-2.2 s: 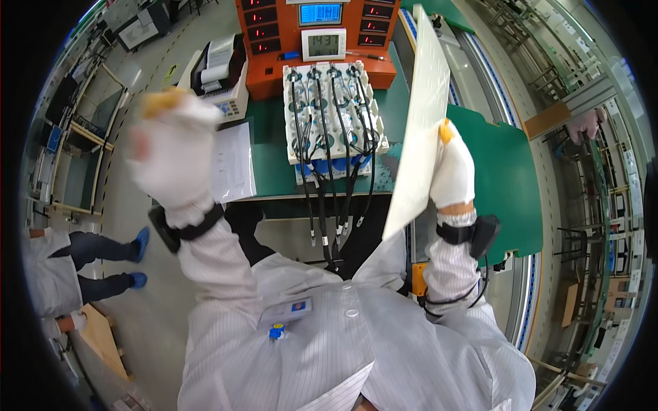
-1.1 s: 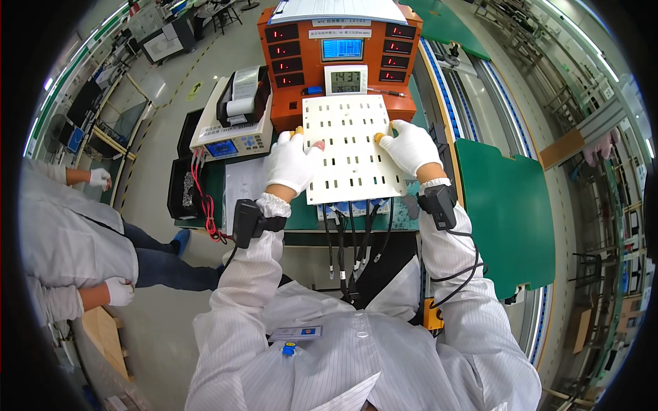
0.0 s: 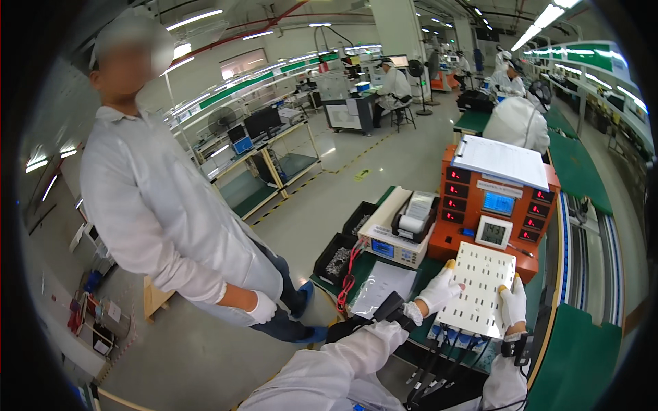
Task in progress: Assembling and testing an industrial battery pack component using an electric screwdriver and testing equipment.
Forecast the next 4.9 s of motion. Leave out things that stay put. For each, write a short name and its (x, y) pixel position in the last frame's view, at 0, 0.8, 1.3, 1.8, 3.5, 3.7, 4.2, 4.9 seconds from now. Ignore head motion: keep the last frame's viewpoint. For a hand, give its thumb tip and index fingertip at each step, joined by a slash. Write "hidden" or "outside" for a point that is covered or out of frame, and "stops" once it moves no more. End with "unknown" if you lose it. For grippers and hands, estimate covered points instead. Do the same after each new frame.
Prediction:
left hand: (462, 287)/(456, 269) (457, 280)/(455, 268) (443, 273)/(440, 253) outside (439, 370)/(445, 364) (405, 386)/(409, 383) (398, 379)/(401, 376) (341, 294)/(337, 292)
right hand: (502, 288)/(512, 274) (497, 287)/(510, 275) (512, 278)/(530, 270) (566, 209)/(563, 207) (297, 392)/(300, 386) (278, 392)/(279, 382) (234, 386)/(237, 383) (276, 407)/(265, 384)

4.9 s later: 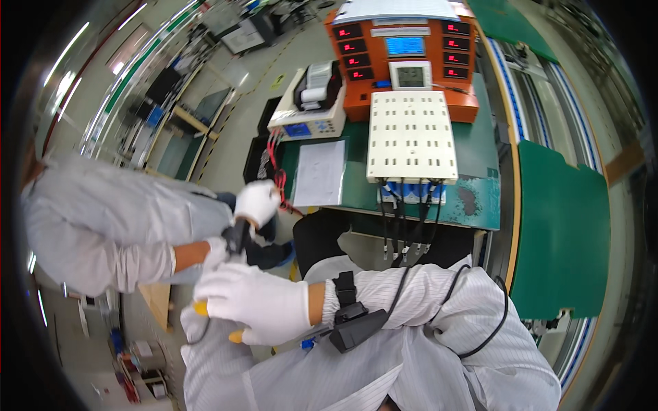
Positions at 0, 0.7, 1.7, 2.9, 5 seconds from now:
left hand: (277, 193)/(274, 193) (133, 92)/(132, 99) (83, 151)/(80, 160) (109, 131)/(105, 136) (400, 150)/(401, 130)
right hand: (242, 338)/(219, 316) (298, 294)/(271, 266) (328, 256)/(318, 250) (332, 242)/(324, 238) unknown

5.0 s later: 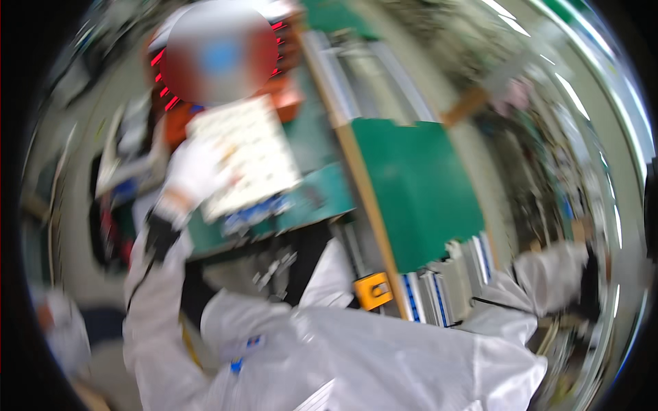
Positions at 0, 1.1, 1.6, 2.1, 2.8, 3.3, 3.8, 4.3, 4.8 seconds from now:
teal electric screwdriver: hidden hidden (267, 198) (350, 152) (374, 163) (361, 156) (406, 131) (334, 180) (355, 151)
left hand: (234, 175)/(229, 153) (247, 177)/(234, 162) (137, 191)/(129, 185) (60, 253)/(63, 267) (130, 238)/(129, 236) (114, 239)/(115, 238) (102, 216)/(96, 227) (258, 216)/(240, 207) (287, 207)/(275, 192)

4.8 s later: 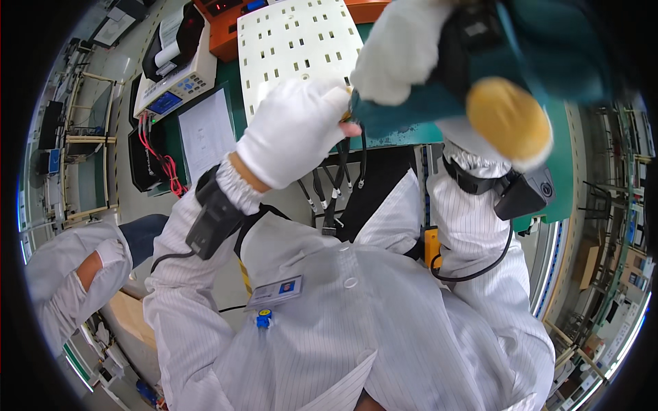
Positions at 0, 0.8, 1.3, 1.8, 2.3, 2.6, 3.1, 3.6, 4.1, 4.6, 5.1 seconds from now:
teal electric screwdriver: (493, 67) outside (453, 3) outside (507, 12) (498, 14) (456, 15) (345, 101) (316, 186) (250, 69) (221, 16)
small metal screw: hidden hidden hidden hidden hidden hidden hidden (310, 138) (307, 147) (268, 123) hidden
left hand: (354, 128)/(340, 106) (370, 96)/(365, 79) (380, 104)/(377, 91) (365, 107)/(363, 91) (131, 155)/(124, 147) (157, 151)/(159, 152) (139, 146)/(137, 147) (275, 162)/(267, 150) (284, 173)/(265, 165) (268, 148)/(254, 128) (215, 137)/(199, 113)
right hand: (497, 2)/outside outside (402, 27)/outside (394, 18)/outside (532, 9)/outside (517, 18)/outside (493, 17)/outside (564, 150)/outside (495, 351)/(215, 45) (264, 48)/(209, 17) (197, 56)/(213, 40)

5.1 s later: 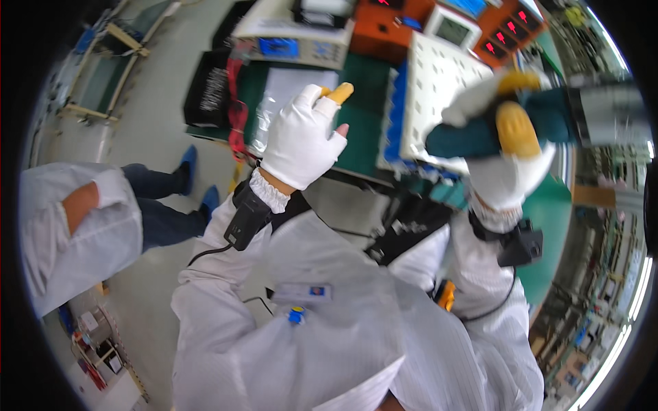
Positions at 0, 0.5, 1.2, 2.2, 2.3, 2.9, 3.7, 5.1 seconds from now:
teal electric screwdriver: (545, 118) (540, 126) (544, 124) (587, 201) (596, 207) (508, 25) outside (635, 166)
small metal screw: hidden hidden hidden (423, 148) (433, 145) (435, 53) hidden hidden
left hand: (340, 125)/(341, 91) (223, 80)/(226, 75) (225, 80)/(226, 75) (419, 152)/(411, 136) (427, 148)/(424, 134) (407, 58)/(417, 47) (218, 94)/(222, 92) (447, 119)/(445, 109)
right hand: (510, 114)/(490, 89) (473, 124)/(480, 113) (497, 124)/(489, 89) (620, 235)/(629, 171) (624, 237)/(635, 178) outside outside (628, 160)/(605, 104)

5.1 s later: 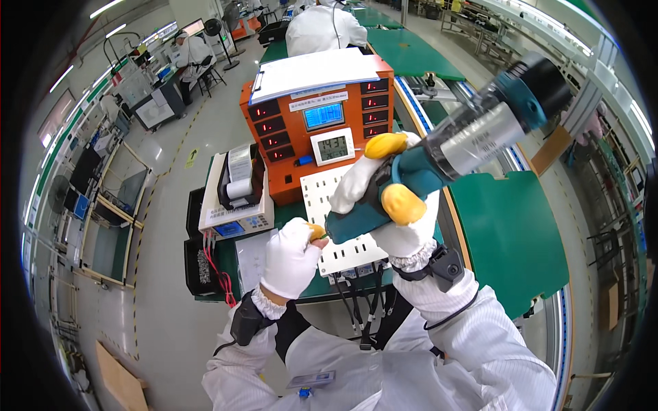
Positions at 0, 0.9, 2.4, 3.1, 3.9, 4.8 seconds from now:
teal electric screwdriver: (437, 159) (413, 118) (407, 126) (410, 118) (466, 160) (480, 167)
left hand: (323, 242)/(318, 237) (359, 187)/(367, 173) (217, 218)/(213, 222) (193, 208)/(193, 206) (297, 178)/(299, 176) (338, 161)/(347, 149)
right hand: (404, 179)/(363, 161) (393, 117)/(399, 108) (399, 125)/(395, 116) (407, 114)/(397, 103) (461, 173)/(442, 149) (467, 183)/(451, 160)

